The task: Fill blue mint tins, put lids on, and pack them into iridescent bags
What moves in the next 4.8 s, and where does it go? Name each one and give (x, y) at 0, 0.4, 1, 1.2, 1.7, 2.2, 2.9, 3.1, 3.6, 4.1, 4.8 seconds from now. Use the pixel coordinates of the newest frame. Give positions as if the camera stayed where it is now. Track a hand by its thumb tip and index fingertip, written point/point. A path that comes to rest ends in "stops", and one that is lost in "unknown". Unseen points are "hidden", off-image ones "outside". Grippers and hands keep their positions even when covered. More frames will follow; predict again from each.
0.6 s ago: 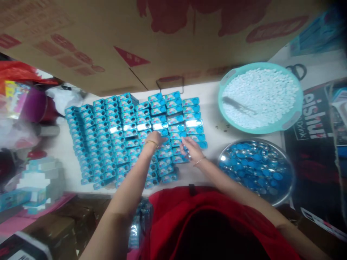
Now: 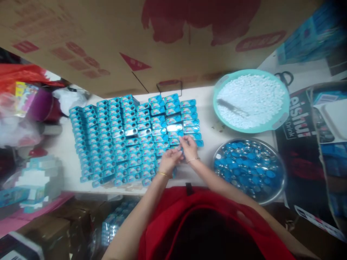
handful of blue round lids: (183, 152) (186, 143) (190, 156) (187, 166) (185, 170) (185, 174) (181, 175) (183, 174) (177, 180) (180, 177) (183, 186)
left hand: (184, 151)/(179, 152) (167, 144)/(164, 147) (171, 145)/(169, 145) (182, 162)/(182, 161) (169, 150)/(164, 153) (180, 167)/(179, 165) (166, 157)/(162, 159) (172, 162)/(171, 161) (171, 176)/(174, 175) (168, 166)/(164, 166) (174, 179)/(173, 179)
right hand: (179, 136)/(182, 140) (185, 132)/(183, 137) (187, 143)/(182, 145) (182, 156)/(178, 154) (181, 160)/(178, 162) (180, 160)/(178, 166) (178, 164)/(175, 171) (180, 161)/(174, 166) (174, 170)/(175, 176) (177, 168)/(178, 174) (177, 177)/(180, 179)

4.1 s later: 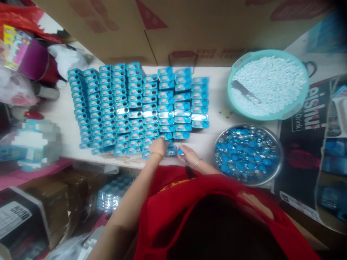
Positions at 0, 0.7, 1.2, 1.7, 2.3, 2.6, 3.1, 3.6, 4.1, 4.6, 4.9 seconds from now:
handful of blue round lids: (181, 152) (182, 160) (182, 161) (172, 165) (172, 168) (169, 165) hidden hidden hidden hidden hidden
handful of blue round lids: hidden hidden hidden hidden hidden hidden hidden hidden (249, 154) (196, 157) (168, 154)
left hand: (169, 142)/(164, 143) (174, 154)/(173, 155) (173, 150)/(167, 150) (168, 163)/(168, 164) (154, 154)/(150, 155) (170, 169)/(171, 167) (152, 147)/(150, 148) (153, 146)/(148, 149) (173, 163)/(169, 164) (188, 160)/(194, 154) (156, 148)/(160, 145)
right hand: (179, 143)/(179, 150) (178, 152)/(180, 155) (179, 151)/(178, 155) (170, 151)/(169, 159) (170, 149)/(163, 159) (170, 147)/(163, 159) (224, 148)/(229, 146) (223, 149)/(226, 144) (260, 149)/(253, 145) (199, 145)/(196, 142) (168, 143)/(165, 140)

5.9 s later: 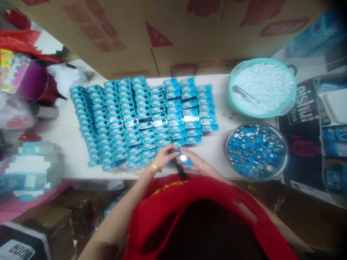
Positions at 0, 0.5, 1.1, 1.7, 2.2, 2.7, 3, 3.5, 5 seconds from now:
handful of blue round lids: (185, 159) (182, 155) (160, 172) (139, 177) (177, 163) (182, 150) (185, 153) (180, 148) (180, 140)
left hand: (179, 152)/(178, 151) (164, 146)/(162, 146) (118, 198)/(120, 199) (109, 178)/(113, 173) (161, 145)/(160, 145) (167, 140)/(163, 142) (181, 146)/(179, 145) (165, 133)/(164, 133) (169, 127)/(165, 128)
right hand: (180, 149)/(178, 151) (179, 145)/(177, 150) (152, 166)/(154, 166) (130, 170)/(135, 170) (173, 153)/(173, 155) (182, 138)/(178, 145) (182, 137)/(176, 148) (178, 138)/(175, 141) (180, 126)/(176, 136)

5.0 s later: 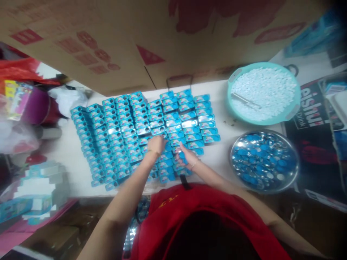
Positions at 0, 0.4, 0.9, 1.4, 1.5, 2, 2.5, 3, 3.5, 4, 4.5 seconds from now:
handful of blue round lids: (182, 156) (179, 154) (179, 150) (182, 149) (181, 148) (178, 146) (177, 143) (175, 140) (171, 133) (170, 133) (171, 128)
left hand: (169, 142)/(165, 142) (175, 152)/(177, 150) (161, 137)/(163, 136) (163, 135)/(160, 137) (163, 135)/(160, 137) (165, 135)/(162, 136) (161, 129)/(161, 129) (163, 128)/(159, 129) (159, 123)/(157, 123) (160, 122)/(155, 123) (165, 122)/(165, 124)
right hand: (180, 141)/(177, 152) (175, 141)/(173, 150) (177, 139)/(174, 145) (181, 138)/(177, 144) (180, 137)/(177, 144) (176, 135)/(174, 143) (175, 131)/(173, 139) (175, 131)/(171, 138) (170, 123)/(167, 131) (170, 122)/(167, 131) (173, 118)/(169, 130)

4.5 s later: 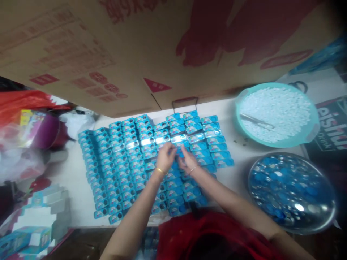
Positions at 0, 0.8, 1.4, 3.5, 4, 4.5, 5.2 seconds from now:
handful of blue round lids: hidden hidden hidden hidden hidden (287, 183) (184, 166)
left hand: (174, 148)/(174, 150) (176, 148)/(176, 145) (165, 132)/(160, 133) unknown
right hand: (182, 144)/(178, 155) (179, 141)/(174, 146) (182, 134)/(174, 143) (257, 158)/(257, 158) (261, 170)/(271, 168) (289, 173)/(289, 173) (180, 157)/(179, 156)

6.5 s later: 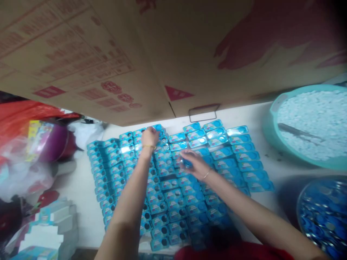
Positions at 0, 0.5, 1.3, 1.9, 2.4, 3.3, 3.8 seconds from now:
handful of blue round lids: (185, 162) (186, 161) (184, 157) (186, 163) (184, 169) (185, 166) (187, 170)
left hand: (158, 133)/(157, 134) (165, 134)/(160, 137) (163, 140)/(159, 133) (164, 140)/(148, 124) (181, 161)/(184, 164) (166, 147)/(162, 150) (181, 164)/(181, 161)
right hand: (181, 153)/(183, 154) (181, 156)/(177, 148) (183, 150)/(179, 153) (183, 152)/(177, 156) (180, 154)/(173, 158) (181, 157)/(178, 158) (184, 159)/(182, 162)

